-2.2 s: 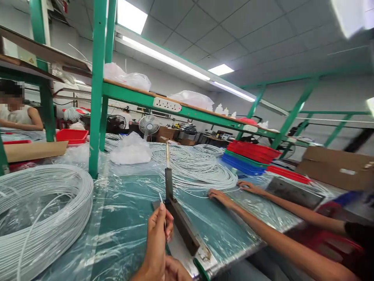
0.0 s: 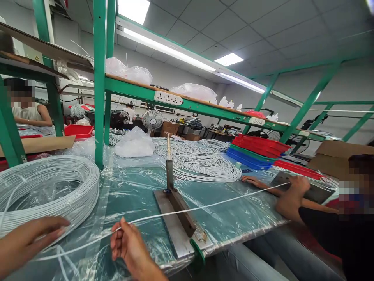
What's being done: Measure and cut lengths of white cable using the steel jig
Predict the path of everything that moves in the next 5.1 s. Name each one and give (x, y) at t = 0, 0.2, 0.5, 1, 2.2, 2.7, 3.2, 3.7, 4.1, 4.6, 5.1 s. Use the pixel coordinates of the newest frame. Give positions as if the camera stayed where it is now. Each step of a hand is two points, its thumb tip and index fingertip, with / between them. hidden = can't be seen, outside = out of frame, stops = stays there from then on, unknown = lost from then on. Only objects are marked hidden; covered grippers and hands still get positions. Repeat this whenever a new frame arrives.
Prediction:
white cable: (140, 220) (137, 223) (177, 214) (181, 212) (182, 206) (182, 207) (182, 207) (167, 200) (149, 210) (153, 209) (144, 188)
steel cutting jig lever with wooden handle: (169, 158) (169, 158) (169, 158) (169, 158) (194, 165) (211, 212) (210, 216) (208, 208) (181, 155) (169, 156) (168, 157)
right hand: (126, 213)/(112, 228) (115, 216)/(102, 241) unknown

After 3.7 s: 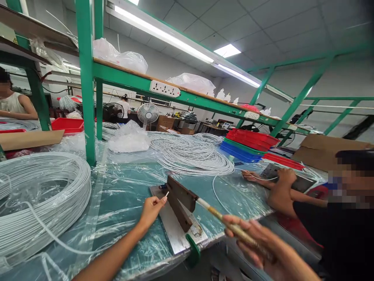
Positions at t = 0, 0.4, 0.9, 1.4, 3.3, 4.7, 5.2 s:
white cable: (164, 198) (145, 208) (149, 208) (139, 187) (157, 205) (137, 214) (169, 206)
steel cutting jig lever with wooden handle: (206, 205) (178, 150) (165, 151) stops
left hand: (166, 196)/(162, 208) (151, 205)/(145, 217) (154, 204)/(150, 215) (143, 188)/(145, 199) (95, 207)/(102, 211) unknown
right hand: (244, 219)/(225, 217) (186, 128)/(182, 131) (161, 133)/(161, 135) (160, 231)/(152, 223) unknown

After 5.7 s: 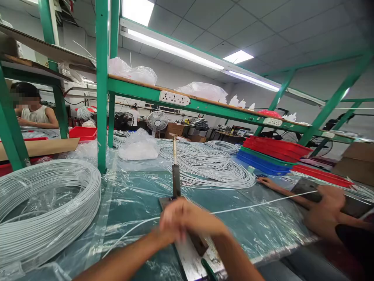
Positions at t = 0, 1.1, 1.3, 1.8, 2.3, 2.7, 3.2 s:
white cable: (155, 219) (190, 218) (189, 218) (188, 219) (186, 216) (166, 224) (170, 228)
steel cutting jig lever with wooden handle: (175, 162) (202, 172) (219, 207) (222, 229) (219, 239) (202, 171) (177, 161)
left hand: (185, 215)/(183, 225) (186, 217)/(182, 222) (186, 217)/(183, 222) (185, 217)/(182, 222) (189, 214)/(181, 221) (170, 221)/(168, 235) (170, 226)/(170, 235)
right hand: (175, 182)/(173, 191) (219, 157)/(201, 165) (235, 202)/(222, 204) (236, 256)/(236, 256) (239, 274)/(225, 247) (246, 150)/(213, 155) (173, 140)/(173, 143)

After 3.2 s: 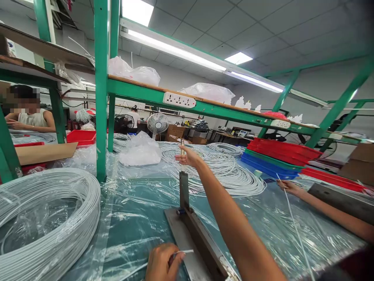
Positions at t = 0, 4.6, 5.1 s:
white cable: (180, 253) (201, 246) (206, 244)
steel cutting jig lever with wooden handle: (183, 169) (182, 171) (191, 169)
left hand: (181, 251)/(180, 261) (197, 249)/(198, 249) (200, 242)/(197, 249)
right hand: (179, 146)/(178, 149) (187, 151)/(180, 159) (203, 149)/(186, 160)

